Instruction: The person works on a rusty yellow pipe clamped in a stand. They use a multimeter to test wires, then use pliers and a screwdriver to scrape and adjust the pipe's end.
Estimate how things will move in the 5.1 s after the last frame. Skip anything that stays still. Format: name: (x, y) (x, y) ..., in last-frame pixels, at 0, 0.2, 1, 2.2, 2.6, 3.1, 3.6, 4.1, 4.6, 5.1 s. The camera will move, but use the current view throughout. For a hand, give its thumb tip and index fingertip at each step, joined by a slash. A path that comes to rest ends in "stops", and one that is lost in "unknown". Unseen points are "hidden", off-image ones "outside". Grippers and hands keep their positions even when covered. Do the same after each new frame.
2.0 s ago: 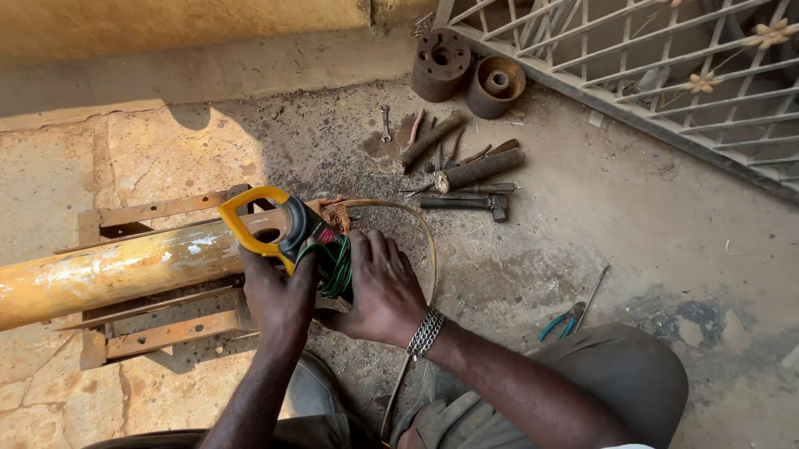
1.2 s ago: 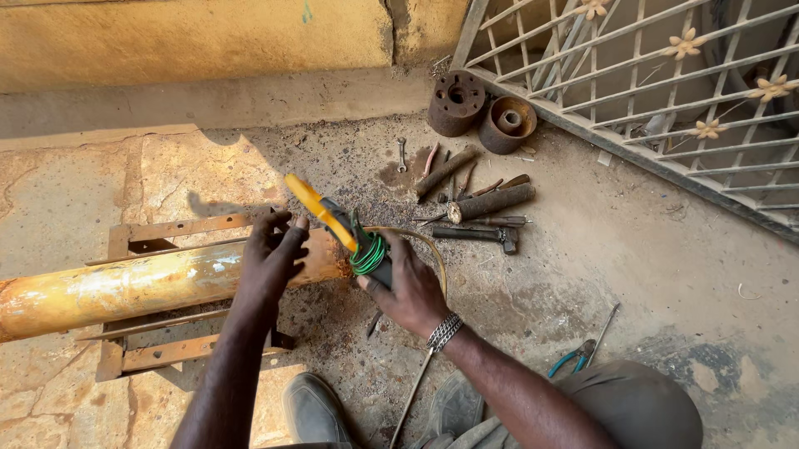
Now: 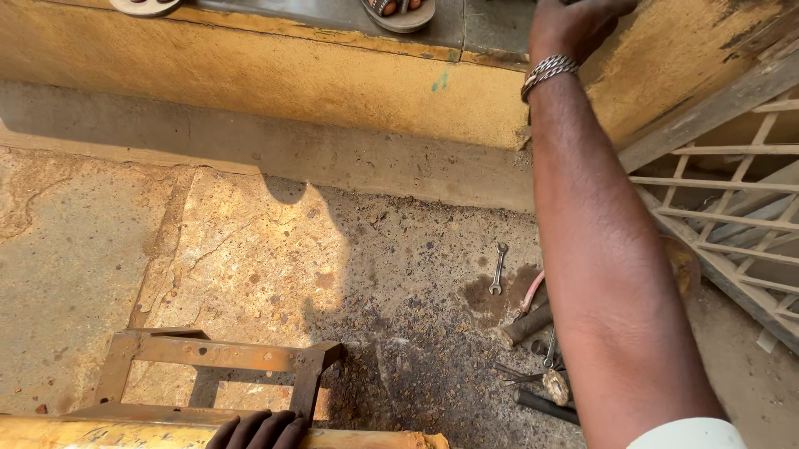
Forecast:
yellow and black clamp multimeter with green leads: (542, 57) (551, 1) hidden hidden hidden hidden hidden hidden hidden hidden
thick wooden stick: (633, 397) (633, 397) (633, 397) (633, 397) (660, 401) (689, 417) (663, 394) stops
thinner wooden stick: (529, 324) (529, 324) (529, 324) (580, 304) (580, 334) stops
left hand: (302, 443)/(303, 414) (309, 445)/(310, 417) outside/(309, 429) outside/(311, 429) (311, 442)/(300, 422) (318, 445)/(303, 436) (304, 428)/(289, 425) (299, 437)/(282, 424) outside/(303, 430) outside/(308, 448)
right hand: outside (538, 10)/(553, 28) (500, 49)/(523, 38) (500, 293)/(499, 272) (572, 412)/(571, 360) outside (626, 443)/(625, 409) (560, 438)/(551, 411) (543, 448)/(538, 407) outside/(584, 447)

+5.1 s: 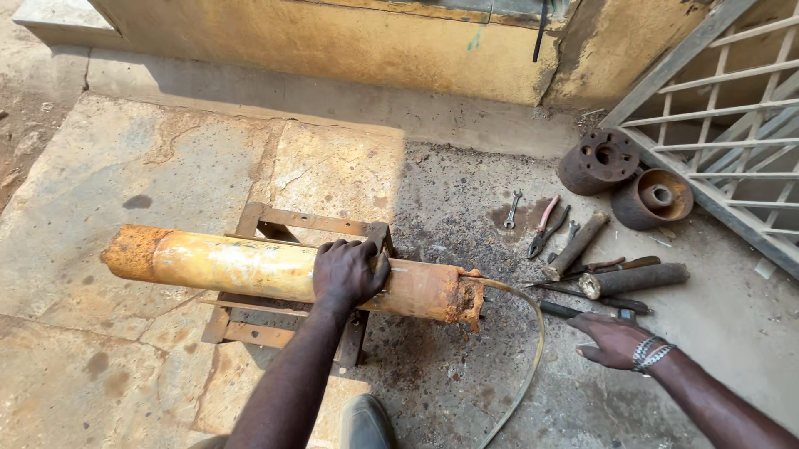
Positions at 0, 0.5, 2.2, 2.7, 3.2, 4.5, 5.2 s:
yellow chisel: hidden hidden outside outside outside (587, 278) (648, 304)
blue chisel: hidden hidden outside outside outside (571, 285) (564, 366)
left hand: (386, 257)/(368, 258) (380, 259)/(368, 241) unknown
right hand: (582, 354)/(572, 322) outside/(730, 426) (447, 13)/outside (508, 22)/outside (490, 12)/outside (588, 297)/(596, 291) (686, 300)/(692, 286)

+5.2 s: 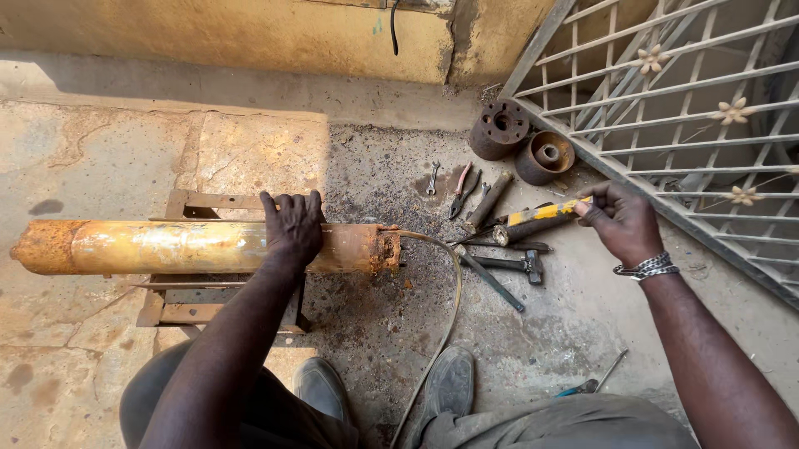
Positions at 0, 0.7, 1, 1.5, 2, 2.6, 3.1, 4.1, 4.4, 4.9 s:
yellow chisel: (549, 212) (428, 237) (435, 230) (427, 235) (419, 242) (412, 241) (429, 229) (420, 248) (420, 251) (413, 251)
left hand: (312, 215)/(312, 186) (357, 277)/(357, 204) (358, 269)/(358, 215) (358, 269)/(359, 214) (359, 268)/(359, 214) (355, 266)/(359, 213) (357, 266)/(362, 207) (357, 265)/(358, 210) (358, 266)/(360, 208) (361, 265)/(363, 201)
right hand: (577, 205)/(581, 194) (423, 235)/(425, 228) (425, 227)/(427, 226) (422, 235)/(423, 231) (415, 241)/(415, 235) (410, 241)/(412, 235) (421, 230)/(421, 226) (413, 244)/(416, 244) (414, 242)/(419, 245) (407, 242)/(414, 250)

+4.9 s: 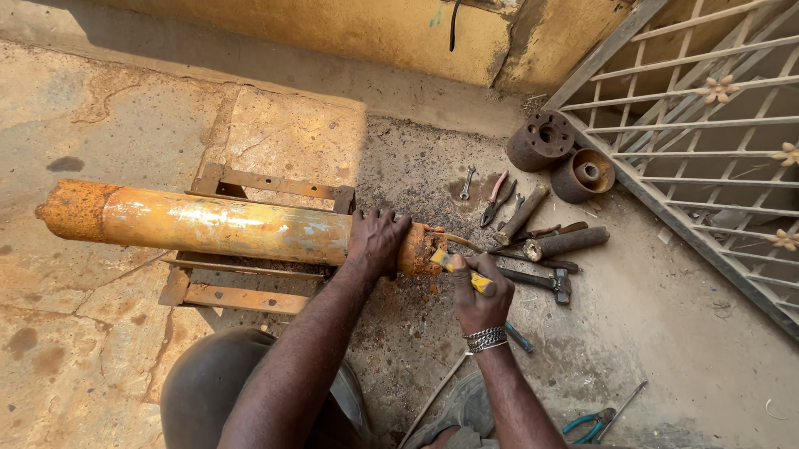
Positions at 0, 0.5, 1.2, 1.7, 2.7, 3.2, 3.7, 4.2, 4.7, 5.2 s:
yellow chisel: (463, 272) (458, 259) (471, 267) (482, 272) (478, 268) (464, 270) (481, 247) (484, 247) (491, 238) (462, 252)
left hand: (395, 277)/(403, 213) (388, 279)/(400, 230) (387, 277)/(401, 230) stops
right hand: (453, 261)/(458, 269) (462, 245)/(466, 262) (472, 253)/(471, 267) (467, 265)/(469, 265) (467, 259)/(467, 261) (468, 260)/(469, 258) (472, 236)/(469, 240) (474, 234)/(472, 243) (483, 241)/(480, 241) (458, 250)/(463, 250)

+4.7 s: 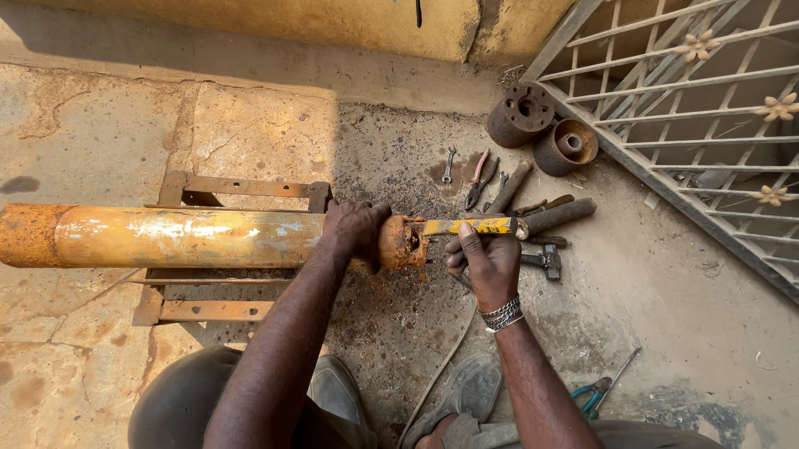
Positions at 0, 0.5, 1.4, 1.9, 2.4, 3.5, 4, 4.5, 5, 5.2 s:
yellow chisel: (472, 227) (444, 243) (507, 291) stops
green-handled screwdriver: (611, 387) (611, 387) (611, 387) (611, 387) (583, 354) (574, 226) (526, 222) (565, 272) (552, 265) (487, 217)
teal-handled pliers: (592, 394) (592, 394) (592, 394) (570, 386) (550, 378) (536, 296) stops
left hand: (375, 274)/(382, 223) (376, 273)/(386, 221) (382, 262)/(394, 201) (368, 257)/(381, 198) (374, 272)/(389, 209) (376, 263)/(396, 208) (384, 272)/(397, 217) stops
right hand: (463, 231)/(460, 231) (438, 242)/(444, 241) (502, 236)/(507, 226) (566, 277)/(580, 262) (559, 350)/(594, 360) (539, 233)/(528, 233) (468, 231)/(468, 228) (467, 237)/(467, 237) (467, 235)/(465, 235) (457, 220)/(451, 223)

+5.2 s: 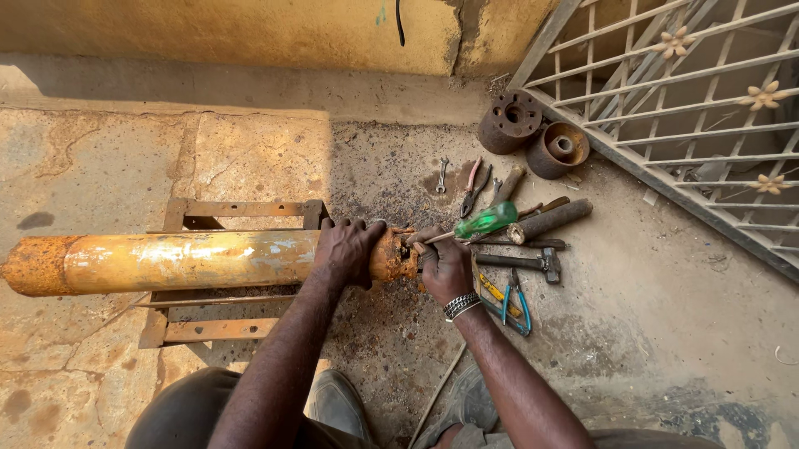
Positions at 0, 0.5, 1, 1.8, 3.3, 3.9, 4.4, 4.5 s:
green-handled screwdriver: (462, 231) (507, 206) (557, 217) (527, 210) (534, 273) stops
small silver open-ended wrench: (442, 175) (442, 175) (442, 175) (442, 175) (442, 175) (453, 176) (458, 216) (452, 237)
right hand: (431, 236)/(426, 238) (450, 219)/(447, 217) (447, 222)/(448, 219) (434, 228)/(432, 226) (486, 262)/(484, 248) (449, 190)/(464, 177) (454, 204)/(445, 213) (441, 225)/(437, 236)

